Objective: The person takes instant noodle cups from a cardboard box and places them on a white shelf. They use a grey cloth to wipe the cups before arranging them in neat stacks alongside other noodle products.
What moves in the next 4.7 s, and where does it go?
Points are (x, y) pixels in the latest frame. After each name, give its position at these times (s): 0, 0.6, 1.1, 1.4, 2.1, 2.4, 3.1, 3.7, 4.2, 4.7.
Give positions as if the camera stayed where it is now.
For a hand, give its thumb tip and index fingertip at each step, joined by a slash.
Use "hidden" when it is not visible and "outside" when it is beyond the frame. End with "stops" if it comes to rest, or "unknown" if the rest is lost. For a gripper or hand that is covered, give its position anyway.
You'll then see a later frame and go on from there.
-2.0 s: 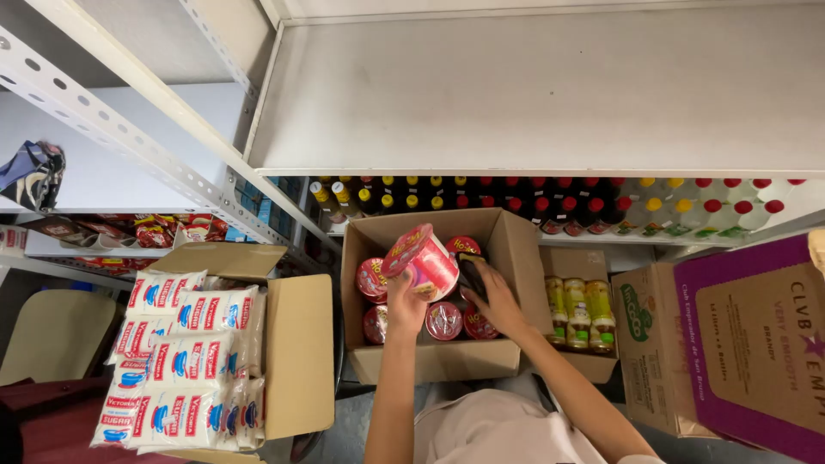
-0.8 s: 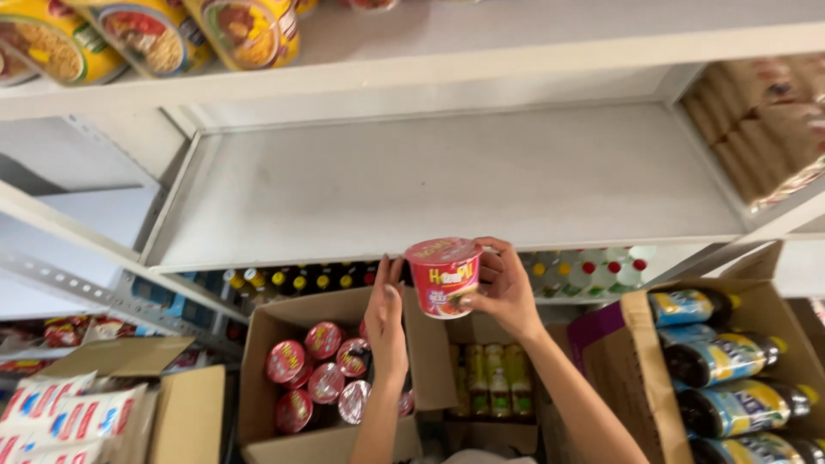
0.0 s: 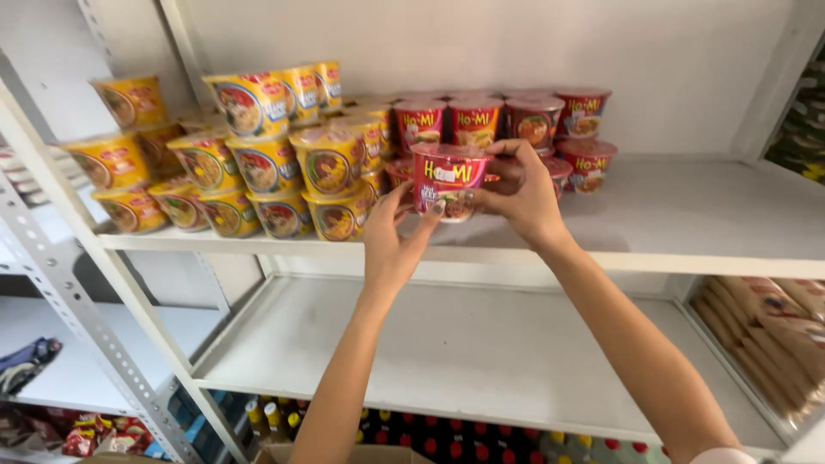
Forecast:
red and pink Ho-Mi noodle cup: (449, 182) (418, 130) (419, 145) (416, 147) (416, 150) (418, 148) (406, 144) hidden hidden hidden
left hand: (437, 212)/(411, 178) (398, 182)/(389, 152) (406, 189)/(394, 160) (404, 188)/(388, 162) (416, 192)/(395, 164) (420, 192)/(392, 163) (421, 213)/(403, 169) (366, 320)/(371, 300) (318, 463)/(318, 439) outside
right hand: (470, 193)/(489, 156) (430, 142)/(450, 109) (430, 158)/(453, 125) (427, 164)/(449, 129) (430, 167)/(445, 127) (432, 166)/(447, 118) (478, 202)/(489, 174) (394, 311)/(397, 273) outside/(343, 441) outside

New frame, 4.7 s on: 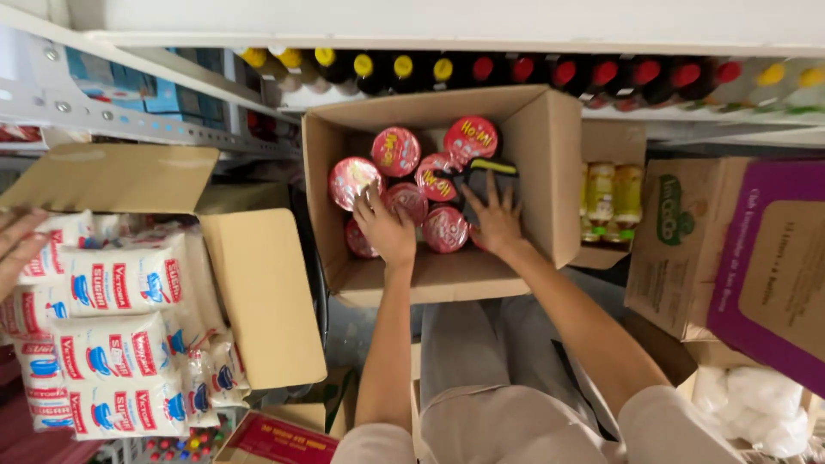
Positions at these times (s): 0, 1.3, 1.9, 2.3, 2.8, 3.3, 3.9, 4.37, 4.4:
red and blue Ho-Mi noodle cup: (355, 183) (440, 223) (462, 224) (499, 262) (533, 250) (507, 256) (525, 290) (466, 235) (471, 238)
grey cloth with black trim: (487, 187) (490, 191) (516, 234) (548, 189) (577, 178) (571, 227) (537, 198) (540, 195) (552, 183)
left hand: (398, 204)/(372, 181) (425, 249)/(410, 219) (509, 281)/(449, 223) (498, 352)/(468, 242) (528, 359)/(466, 282) (576, 392)/(505, 287) outside/(494, 284) (549, 335)/(445, 258) (547, 338)/(438, 264)
right hand: (471, 232)/(464, 186) (502, 219)/(492, 202) (514, 330)/(550, 286) (593, 267)/(585, 212) (633, 251)/(614, 198) (613, 336)/(634, 274) (583, 239)/(532, 226) (629, 237)/(604, 219) (642, 231)/(622, 215)

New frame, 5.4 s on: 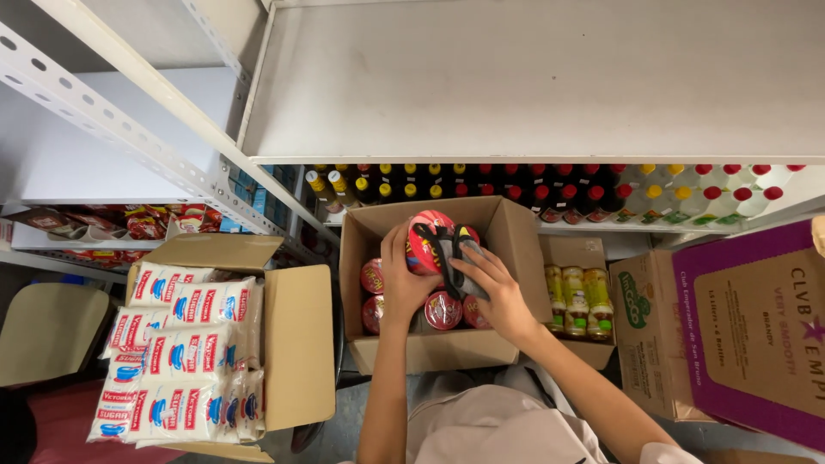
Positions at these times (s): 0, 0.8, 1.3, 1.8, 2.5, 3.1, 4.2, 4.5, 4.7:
red and blue Ho-Mi noodle cup: (427, 242) (461, 239) (561, 202) (726, 94) outside outside outside outside outside
grey cloth with black trim: (454, 259) (479, 281) stops
left hand: (440, 267)/(409, 221) (451, 253)/(427, 219) (548, 227)/(523, 187) (691, 134)/(647, 78) outside outside outside outside outside
right hand: (486, 297)/(455, 261) (460, 293)/(498, 219) (573, 226)/(598, 154) (745, 140)/(807, 15) outside outside outside outside outside

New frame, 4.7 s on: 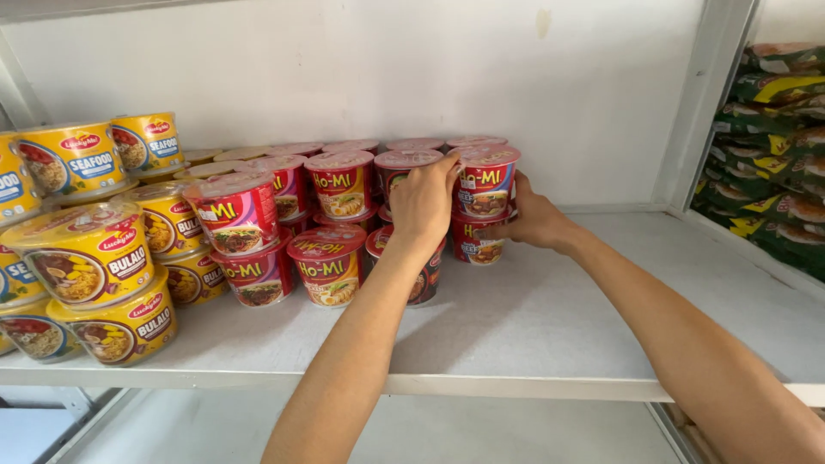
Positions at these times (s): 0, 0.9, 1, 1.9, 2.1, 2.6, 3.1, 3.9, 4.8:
left hand: (460, 166)/(458, 153) (472, 188)/(464, 154) (471, 191)/(462, 156) (464, 163)/(460, 149) (463, 156)/(459, 144) (468, 159)/(461, 145) (466, 199)/(454, 189) (192, 406)/(190, 386) outside
right hand: (482, 236)/(508, 169) (485, 240)/(504, 179) (484, 241)/(505, 181) (490, 237)/(511, 170) (490, 234)/(508, 169) (490, 230)/(510, 171) (505, 280)/(547, 207) (286, 437)/(259, 419) outside

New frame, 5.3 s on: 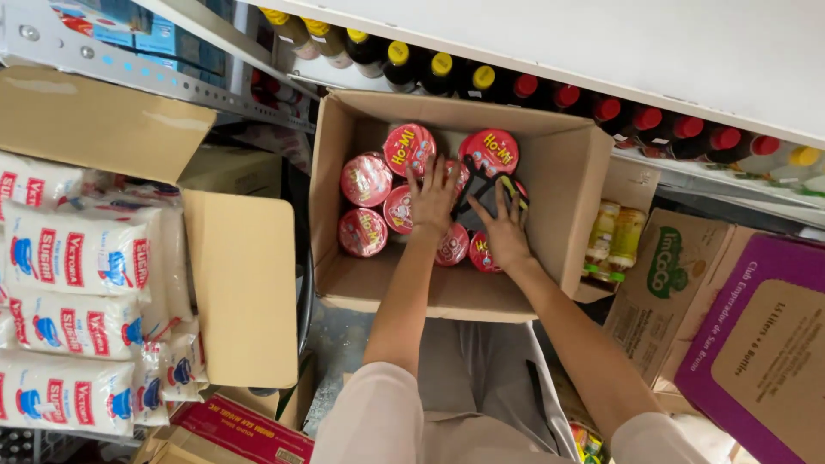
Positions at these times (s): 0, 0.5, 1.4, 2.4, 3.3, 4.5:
red and pink Ho-Mi noodle cup: (447, 177) (462, 191) (572, 332) (622, 383) outside (435, 314)
grey cloth with black trim: (487, 204) (524, 218) (652, 426) (658, 308) (627, 316) (521, 373)
left hand: (444, 213)/(455, 160) (473, 222)/(439, 165) (582, 369)/(540, 290) (588, 404)/(512, 313) outside/(531, 356) (526, 347)/(509, 314)
right hand: (481, 234)/(469, 194) (534, 223)/(545, 198) (596, 439)/(661, 434) (680, 301)/(647, 269) (642, 318)/(602, 290) (521, 416)/(525, 398)

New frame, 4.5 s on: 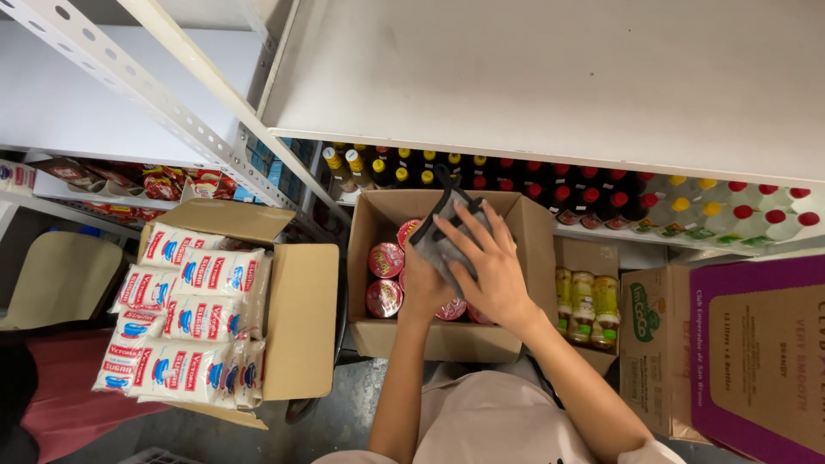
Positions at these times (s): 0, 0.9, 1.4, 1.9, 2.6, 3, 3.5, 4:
red and pink Ho-Mi noodle cup: (415, 237) (428, 250) (480, 241) (591, 235) outside outside outside outside
grey cloth with black trim: (450, 235) (479, 265) (500, 280) stops
left hand: (471, 263)/(447, 223) (461, 265)/(403, 228) (440, 264)/(442, 220) (550, 250)/(538, 208) outside outside outside outside
right hand: (456, 261)/(441, 218) (474, 277)/(478, 242) (468, 285)/(511, 213) (622, 257)/(611, 180) outside outside unknown

